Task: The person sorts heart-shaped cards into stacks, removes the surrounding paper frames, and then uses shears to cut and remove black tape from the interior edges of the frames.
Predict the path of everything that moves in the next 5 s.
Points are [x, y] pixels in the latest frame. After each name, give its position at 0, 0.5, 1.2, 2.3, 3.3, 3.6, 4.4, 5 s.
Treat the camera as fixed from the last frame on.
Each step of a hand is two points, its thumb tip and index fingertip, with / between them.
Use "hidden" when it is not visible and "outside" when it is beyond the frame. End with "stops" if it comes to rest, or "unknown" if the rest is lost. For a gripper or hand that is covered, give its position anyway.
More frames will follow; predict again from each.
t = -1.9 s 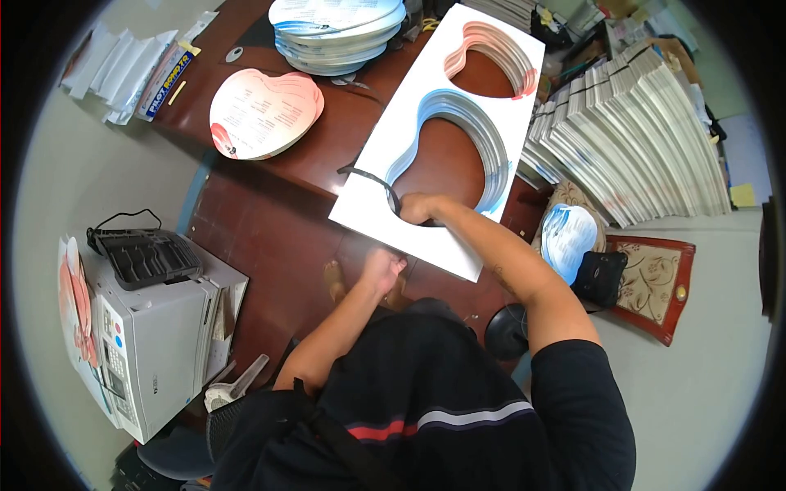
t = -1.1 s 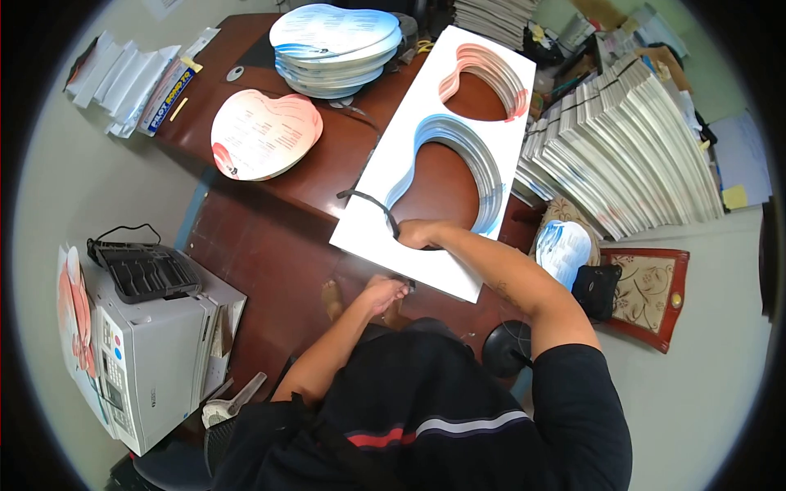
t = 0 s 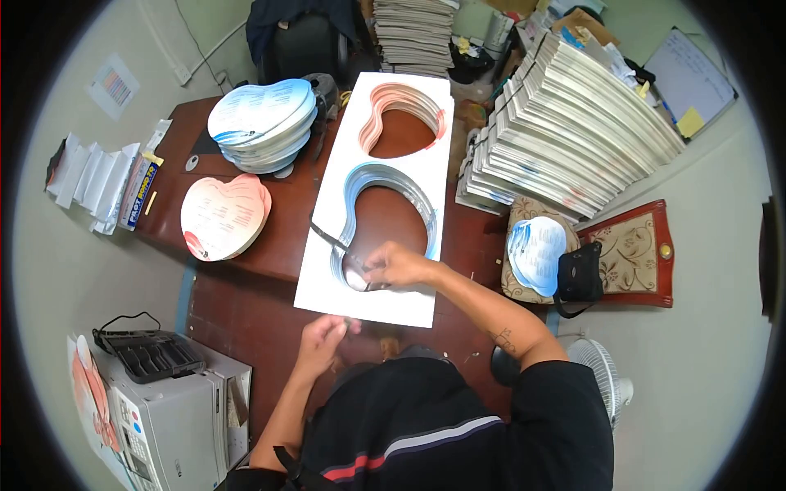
black plastic tape strip: [345, 250] [335, 262] [331, 268] [335, 272] [334, 264] [339, 264] [340, 271] [349, 271]
left hand: [346, 326]/[353, 320] [363, 288]/[363, 286] [348, 306]/[343, 309] [352, 304]/[349, 312] [352, 306]/[354, 315] [352, 309]/[354, 316] [362, 305]/[347, 298] [359, 311]/[351, 305]
right hand: [366, 274]/[372, 275] [356, 299]/[366, 292] [356, 301]/[350, 300] [358, 311]/[364, 311] [351, 296]/[360, 297] [351, 289]/[362, 293] [363, 299]/[360, 301] [372, 310]/[374, 307]

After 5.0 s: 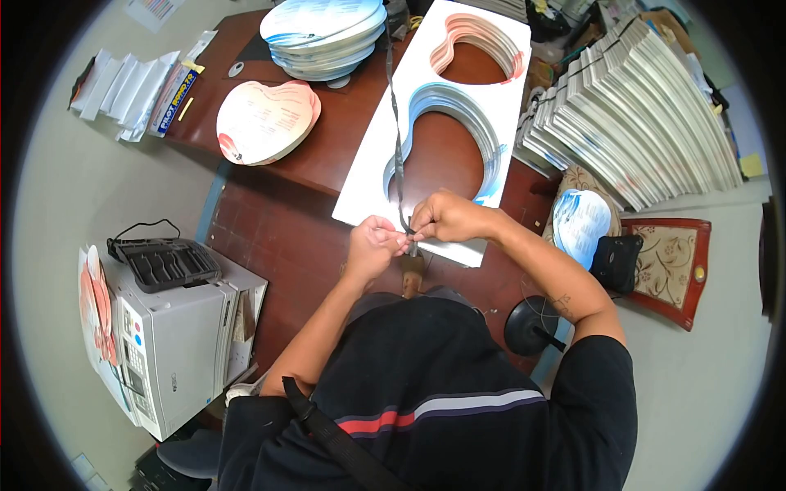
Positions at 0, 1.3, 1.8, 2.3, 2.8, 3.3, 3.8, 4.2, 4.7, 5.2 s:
black plastic tape strip: [400, 190] [396, 180] [390, 167] [408, 153] [419, 146] [397, 150] [394, 134] [384, 152] stops
yellow-handled scissors: [414, 22] [414, 22] [414, 22] [414, 22] [414, 22] [414, 22] [414, 22] [414, 22] [416, 21] outside
left hand: [402, 236]/[394, 228] [384, 264]/[391, 261] [406, 247]/[408, 255] [397, 256]/[396, 262] [405, 228]/[401, 213] [407, 217]/[402, 216] [404, 208]/[400, 208] [400, 215]/[399, 215] [399, 207]/[399, 207] [399, 201]/[401, 212]
right hand: [418, 238]/[420, 235] [417, 208]/[423, 205] [403, 181]/[408, 201] [420, 172]/[414, 187] [422, 167]/[415, 179] [472, 165]/[461, 160] outside [426, 10]/[420, 10] [421, 15]/[410, 15] outside

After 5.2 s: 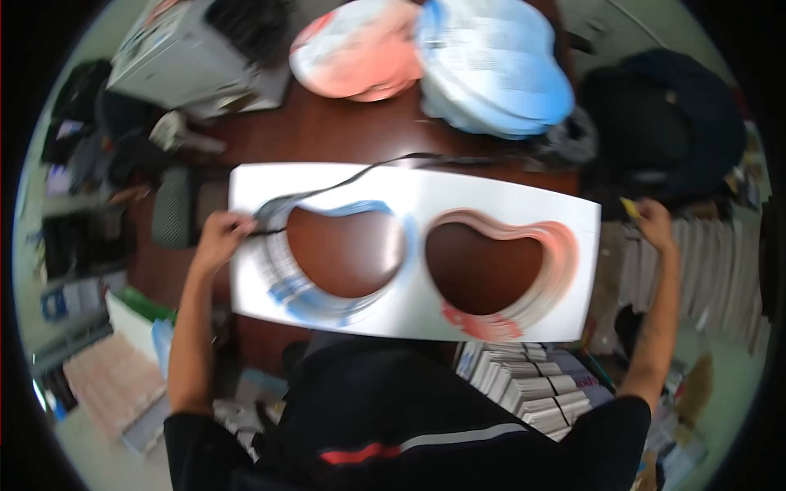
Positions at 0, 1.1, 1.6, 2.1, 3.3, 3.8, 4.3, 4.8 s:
stack of white paper frames with heart cutouts: [415, 254] [415, 254] [415, 254] [415, 254] [415, 254] [415, 254] [436, 249] [437, 246]
black plastic tape strip: [313, 193] [254, 208] [190, 189] [270, 225] [452, 195] [476, 245] [520, 247] [509, 240]
yellow-handled scissors: [631, 210] [268, 254] [430, 218] [433, 144] [446, 149] stops
left hand: [252, 227]/[245, 232] [225, 234]/[225, 230] [153, 224]/[160, 228] [200, 275]/[193, 291] [428, 213]/[431, 216] [518, 260]/[524, 267] [547, 275]/[551, 282] [537, 274]/[534, 280]
right hand: [637, 212]/[636, 209] [260, 282]/[275, 268] [411, 256]/[425, 247] [451, 159]/[454, 148] [509, 172]/[481, 159] [628, 276]/[617, 276] [587, 291]/[573, 280] [603, 205]/[572, 202]

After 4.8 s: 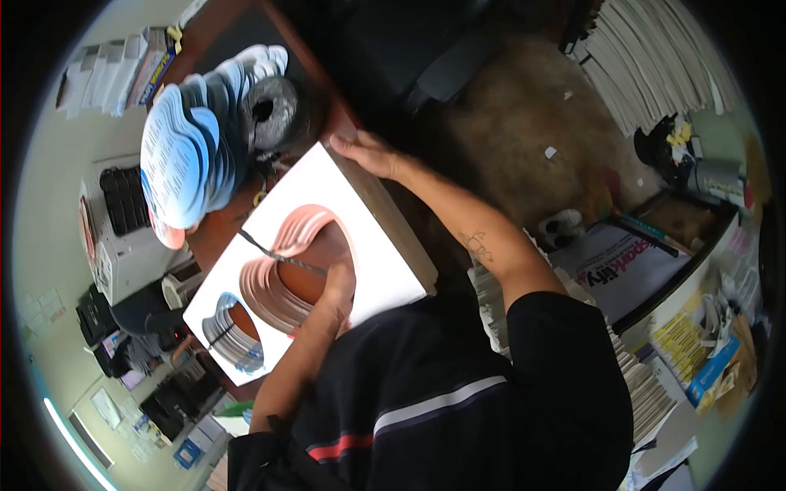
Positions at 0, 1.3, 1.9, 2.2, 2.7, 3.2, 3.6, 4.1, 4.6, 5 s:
black plastic tape strip: [285, 259] [288, 264] [287, 265] [289, 263] [294, 274] [296, 270] [291, 271] [271, 261] [284, 266] [280, 265]
left hand: [354, 251]/[371, 250] [360, 257]/[380, 256] [358, 252]/[377, 248] [365, 248]/[383, 250] [370, 262]/[389, 267] [375, 260]/[392, 263] [373, 258]/[389, 261] [391, 258]/[396, 256] stops
right hand: [333, 135]/[332, 153] [329, 149]/[356, 154] [385, 166]/[392, 170] [405, 219]/[413, 203] [419, 246]/[427, 242] [417, 244]/[428, 241] [412, 244]/[415, 251] [415, 241]/[409, 245] [418, 242]/[410, 244] [408, 242]/[404, 244]

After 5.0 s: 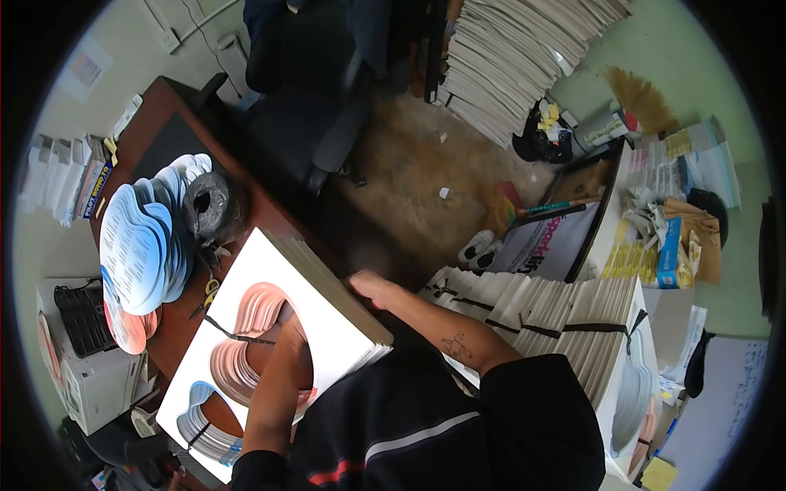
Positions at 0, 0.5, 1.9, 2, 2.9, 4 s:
black plastic tape strip: [238, 338] [240, 337] [248, 292] [245, 292] [288, 276] [276, 300]
left hand: [334, 304]/[338, 305] [334, 303]/[338, 303] [315, 290]/[312, 297] [311, 293]/[309, 302] [256, 288]/[251, 275] [304, 312]/[302, 311]
right hand: [339, 284]/[337, 289] [343, 281]/[341, 287] [284, 271]/[290, 282] [285, 271]/[281, 273] [311, 293]/[310, 300] [335, 301]/[328, 300]

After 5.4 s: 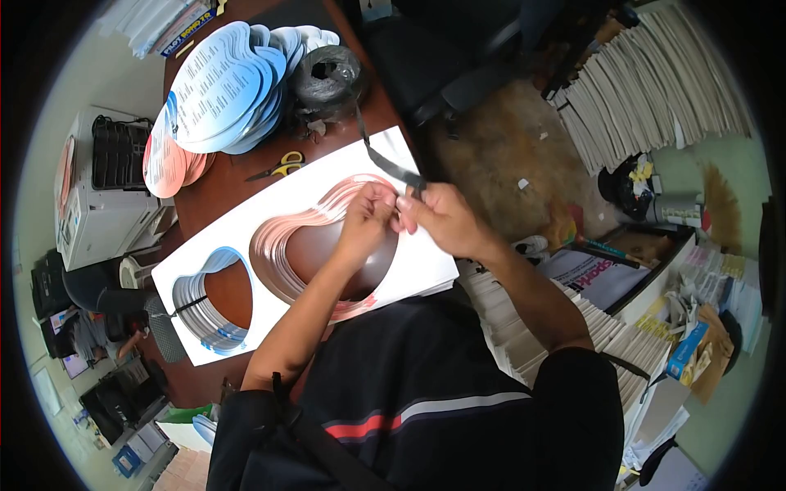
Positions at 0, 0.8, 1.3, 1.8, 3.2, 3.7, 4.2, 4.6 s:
black plastic tape strip: [395, 172] [380, 196] [476, 179] [482, 192] [404, 197] [442, 181] [448, 168] [415, 171]
left hand: [391, 195]/[394, 199] [378, 228]/[387, 235] [462, 223]/[464, 217] [479, 203]/[481, 189] [409, 231]/[409, 227] [396, 217]/[394, 221] [414, 218]/[411, 226] [416, 230]/[418, 229]
right hand: [402, 203]/[403, 219] [474, 188]/[464, 199] [441, 207]/[449, 203] [433, 219]/[427, 213] [444, 228]/[438, 222] [461, 215]/[463, 213] [440, 205]/[450, 216] [416, 190]/[414, 188]

